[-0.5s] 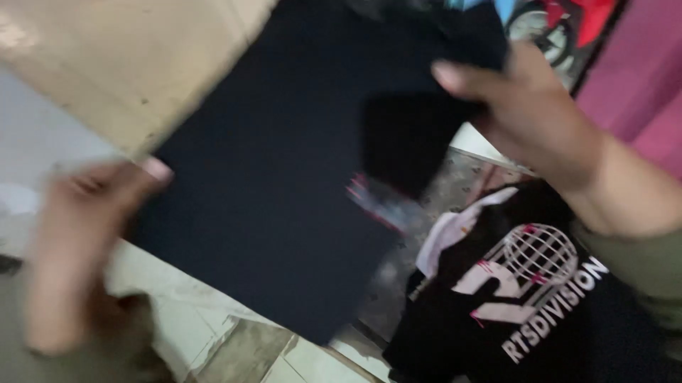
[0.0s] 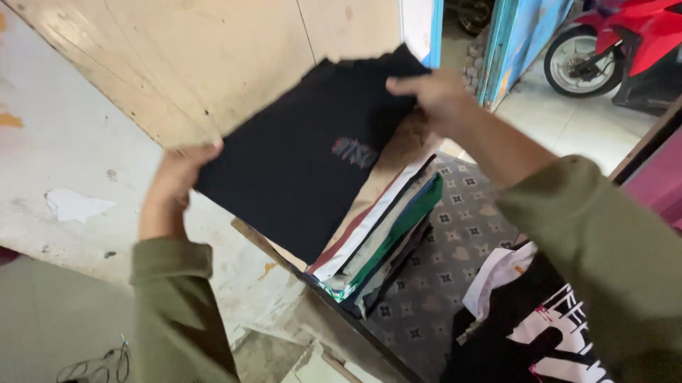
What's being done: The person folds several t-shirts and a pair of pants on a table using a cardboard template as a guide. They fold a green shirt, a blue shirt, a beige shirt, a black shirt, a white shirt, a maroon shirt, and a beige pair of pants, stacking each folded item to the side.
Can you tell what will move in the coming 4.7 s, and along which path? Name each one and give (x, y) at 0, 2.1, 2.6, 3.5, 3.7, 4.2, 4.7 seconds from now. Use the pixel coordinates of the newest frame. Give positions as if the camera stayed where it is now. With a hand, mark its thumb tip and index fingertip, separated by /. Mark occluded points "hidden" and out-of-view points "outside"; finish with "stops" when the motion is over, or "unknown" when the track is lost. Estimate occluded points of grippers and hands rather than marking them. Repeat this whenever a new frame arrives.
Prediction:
Celebes cardboard template: hidden hidden (594, 375) outside stops
black RTSDIVISION t-shirt: (543, 340) (543, 340) outside outside outside outside outside
left hand: (216, 144)/(216, 134) (306, 327)/(297, 287) (443, 347)/(430, 334) (462, 286)/(455, 282) (517, 268)/(505, 262) (530, 242)/(512, 242) (540, 263)/(544, 248)
right hand: (389, 82)/(390, 75) (659, 144)/(650, 131) outside outside outside outside outside

